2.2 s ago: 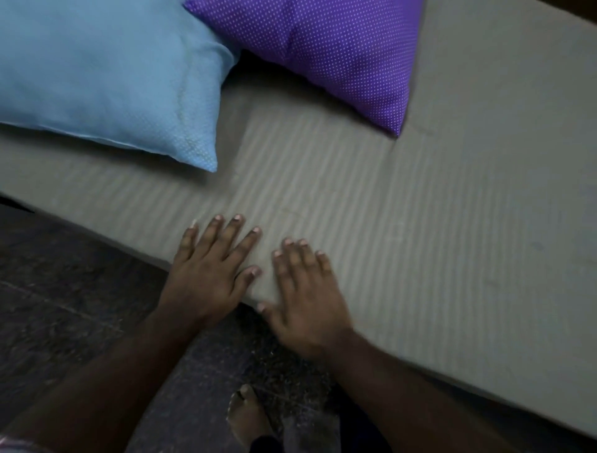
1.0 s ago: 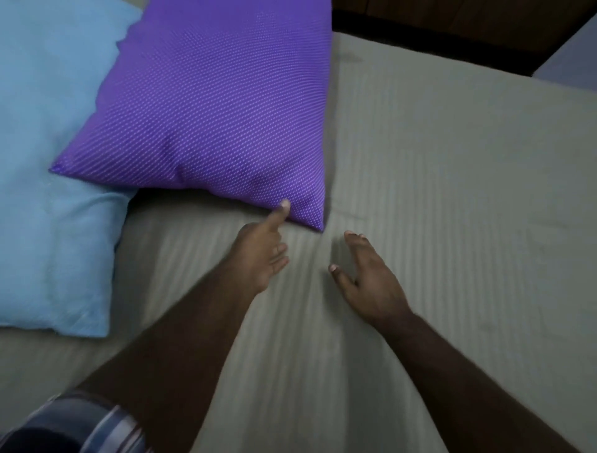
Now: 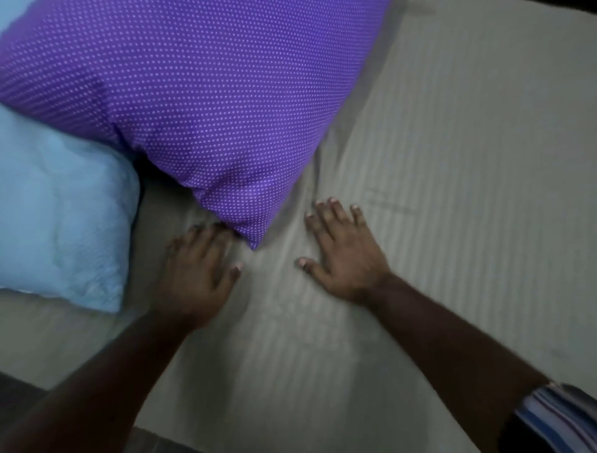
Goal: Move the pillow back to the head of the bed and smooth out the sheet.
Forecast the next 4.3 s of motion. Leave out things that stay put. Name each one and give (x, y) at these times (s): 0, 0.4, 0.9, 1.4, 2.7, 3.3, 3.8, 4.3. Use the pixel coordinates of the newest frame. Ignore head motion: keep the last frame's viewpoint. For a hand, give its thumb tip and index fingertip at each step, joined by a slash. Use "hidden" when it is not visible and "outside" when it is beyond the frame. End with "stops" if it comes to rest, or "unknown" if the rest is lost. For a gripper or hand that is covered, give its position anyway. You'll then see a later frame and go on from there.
purple polka-dot pillow: (205, 70) (205, 70) (205, 70) (205, 70) (205, 70) (242, 48) (492, 171) (391, 9)
beige striped bed sheet: (401, 224) (401, 224) (401, 224) (361, 298) (459, 248) stops
left hand: (236, 260)/(226, 232) (141, 304)/(127, 289) (32, 307)/(20, 304) outside outside/(2, 315) outside/(87, 6) (387, 121)/(382, 126) (278, 201)/(296, 182)
right hand: (302, 258)/(315, 216) (239, 312)/(257, 266) (168, 315)/(206, 273) (50, 363)/(88, 307) (84, 353)/(126, 307) (283, 105)/(306, 145) unknown

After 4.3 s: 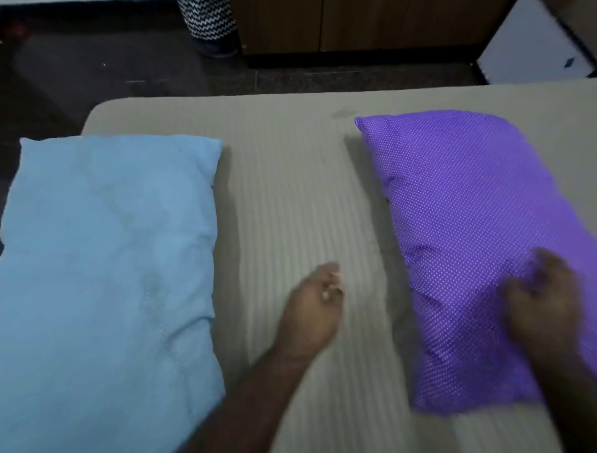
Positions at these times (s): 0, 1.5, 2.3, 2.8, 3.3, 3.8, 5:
beige striped bed sheet: (308, 234) (308, 234) (15, 378) (5, 403) (251, 247) stops
left hand: (339, 289)/(342, 270) (155, 348)/(160, 317) outside outside outside outside/(82, 446) outside/(470, 379)
right hand: (480, 268)/(508, 248) (227, 323)/(256, 298) outside/(38, 422) outside/(31, 443) outside/(66, 448) outside outside

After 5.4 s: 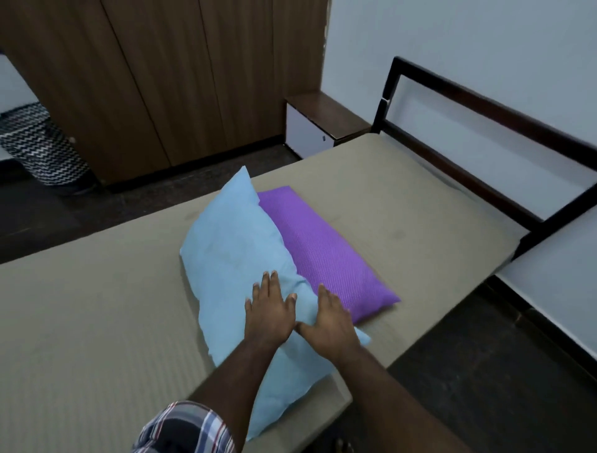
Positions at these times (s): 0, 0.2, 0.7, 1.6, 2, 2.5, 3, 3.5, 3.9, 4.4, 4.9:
purple polka-dot pillow: (322, 257) (322, 257) (322, 257) (322, 257) (322, 257) (322, 257) (322, 257) (322, 257) (316, 240) (394, 205) (535, 203)
light blue pillow: (247, 285) (252, 277) (278, 240) (421, 146) (401, 121) (384, 141) (392, 141) stops
left hand: (292, 291)/(271, 271) (293, 287)/(270, 282) (245, 242)/(249, 263) (418, 157)/(425, 166) (404, 122)/(398, 137) (413, 160)/(386, 163) (405, 170)/(385, 164) (337, 200)/(321, 196) (273, 255)/(252, 284) (345, 231)/(338, 244) (482, 215)/(461, 223)
right hand: (294, 320)/(322, 282) (284, 321)/(312, 284) (330, 190)/(321, 177) (476, 107)/(479, 92) (448, 89)/(448, 76) (433, 130)/(432, 127) (444, 137)/(442, 128) (365, 216)/(363, 211) (328, 227)/(330, 231) (394, 199)/(388, 189) (534, 184)/(530, 171)

